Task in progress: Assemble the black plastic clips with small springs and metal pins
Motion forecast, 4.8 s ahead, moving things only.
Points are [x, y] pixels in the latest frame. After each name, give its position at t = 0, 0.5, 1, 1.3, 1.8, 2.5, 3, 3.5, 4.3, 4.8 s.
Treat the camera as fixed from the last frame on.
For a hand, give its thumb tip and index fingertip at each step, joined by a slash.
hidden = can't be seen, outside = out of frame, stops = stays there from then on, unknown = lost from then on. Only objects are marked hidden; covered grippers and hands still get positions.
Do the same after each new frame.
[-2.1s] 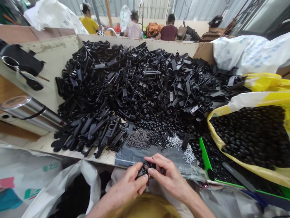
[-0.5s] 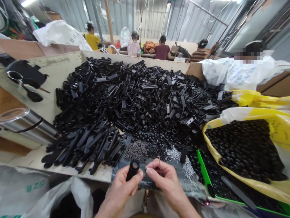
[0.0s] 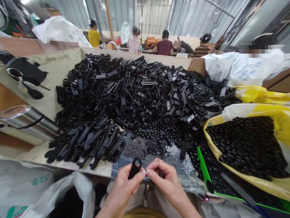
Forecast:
black ring-ended clip body: [135, 168] [143, 167] [148, 172] [146, 171] [142, 170] [141, 168] [142, 168] [145, 167] [140, 169] [132, 172]
flat black clip lever: [183, 151] [183, 151] [183, 151] [183, 151] [183, 151] [183, 151] [183, 151] [183, 151] [183, 153] [159, 171]
thin metal pin tool: [159, 168] hidden hidden hidden hidden hidden hidden hidden [189, 144] [154, 165]
left hand: [148, 168]/[143, 175] [154, 168]/[147, 175] [155, 182]/[155, 171] [149, 181]/[144, 166] [142, 175]/[143, 166] [141, 173]/[141, 164] [143, 170]/[145, 167] [146, 176]/[146, 167] [145, 165]/[145, 158] [133, 168]/[136, 159]
right hand: [146, 169]/[147, 174] [156, 174]/[153, 175] [157, 171]/[154, 169] [152, 171]/[150, 174] [153, 180]/[144, 173] [151, 177]/[143, 177] [153, 178]/[148, 182] unknown

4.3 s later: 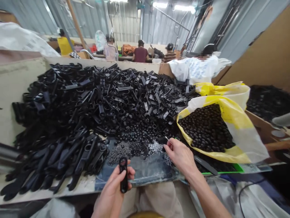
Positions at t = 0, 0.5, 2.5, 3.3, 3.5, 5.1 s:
black ring-ended clip body: [123, 174] [116, 180] [143, 183] [125, 182] [122, 178] [119, 168]
flat black clip lever: [164, 148] [145, 171] hidden hidden hidden hidden
thin metal pin tool: [167, 139] [139, 167] hidden hidden hidden hidden
left hand: [127, 168]/[129, 162] [116, 175]/[121, 166] [142, 193]/[133, 163] [121, 185]/[118, 164] [113, 192]/[120, 182] [114, 157]/[122, 154]
right hand: [167, 146]/[168, 149] [145, 172]/[143, 171] [132, 183]/[136, 186] unknown

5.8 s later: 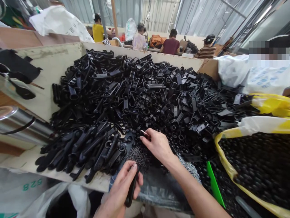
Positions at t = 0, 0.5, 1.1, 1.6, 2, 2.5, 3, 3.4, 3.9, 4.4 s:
black ring-ended clip body: [132, 187] [143, 189] [143, 200] [148, 208] [143, 197] [140, 195] [138, 193] [145, 172] [139, 175] [130, 179]
thin metal pin tool: [145, 133] hidden hidden hidden hidden hidden hidden [149, 166] [149, 170] [152, 170]
left hand: [140, 162]/[140, 168] [155, 193]/[153, 178] [150, 202]/[150, 186] [151, 206]/[158, 202] [146, 202]/[147, 185] [146, 199]/[142, 188] [145, 193]/[143, 190] [139, 176]/[144, 176] [136, 176]/[139, 180] [138, 178]/[137, 182]
right hand: [143, 137]/[144, 136] [154, 186]/[144, 178] [155, 194]/[145, 194] [154, 203]/[149, 186] [150, 186]/[145, 179] [145, 193]/[140, 185] [152, 187]/[146, 182] [154, 169]/[149, 171] [155, 174]/[153, 179] [155, 174]/[152, 179]

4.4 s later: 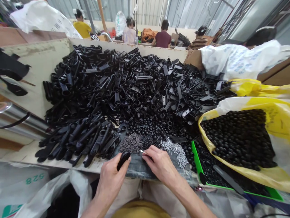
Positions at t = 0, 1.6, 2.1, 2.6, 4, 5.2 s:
black ring-ended clip body: [123, 160] [128, 169] [136, 169] [138, 169] [135, 165] [133, 166]
thin metal pin tool: [143, 152] hidden [162, 164] hidden hidden hidden
left hand: [130, 158]/[129, 162] [138, 180]/[130, 174] [140, 175]/[143, 166] [142, 179]/[146, 166] [136, 166]/[140, 162] [136, 168]/[136, 162]

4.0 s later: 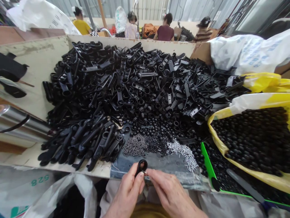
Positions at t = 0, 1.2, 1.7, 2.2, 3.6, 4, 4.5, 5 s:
black ring-ended clip body: [140, 169] [139, 169] [142, 166] [147, 162] hidden [149, 169] [149, 170] [149, 172]
flat black clip lever: hidden hidden hidden [183, 138] [157, 160] [159, 165] stops
right hand: [152, 179]/[144, 181] [158, 188]/[146, 178] [156, 186]/[152, 185] [192, 140]/[189, 137] [161, 177]/[152, 172] [156, 175]/[157, 193] [156, 181]/[159, 190] [155, 181]/[158, 189]

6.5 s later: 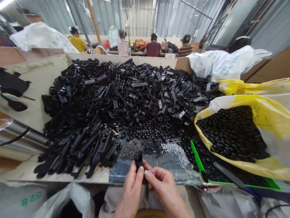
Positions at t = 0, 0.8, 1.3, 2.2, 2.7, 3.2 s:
black ring-ended clip body: [140, 168] [144, 170] [143, 169] [153, 166] [89, 139] hidden
thin metal pin tool: [158, 164] [160, 168] [161, 169] hidden hidden [118, 111]
left hand: [142, 167]/[140, 160] [140, 169]/[144, 166] [144, 172]/[143, 165] [149, 174]/[153, 174] [93, 142]/[93, 138] [95, 147]/[97, 139]
right hand: [144, 170]/[149, 182] [149, 173]/[148, 186] [147, 172]/[148, 185] [149, 166]/[152, 173] [136, 125]/[134, 127] [121, 114]/[122, 114]

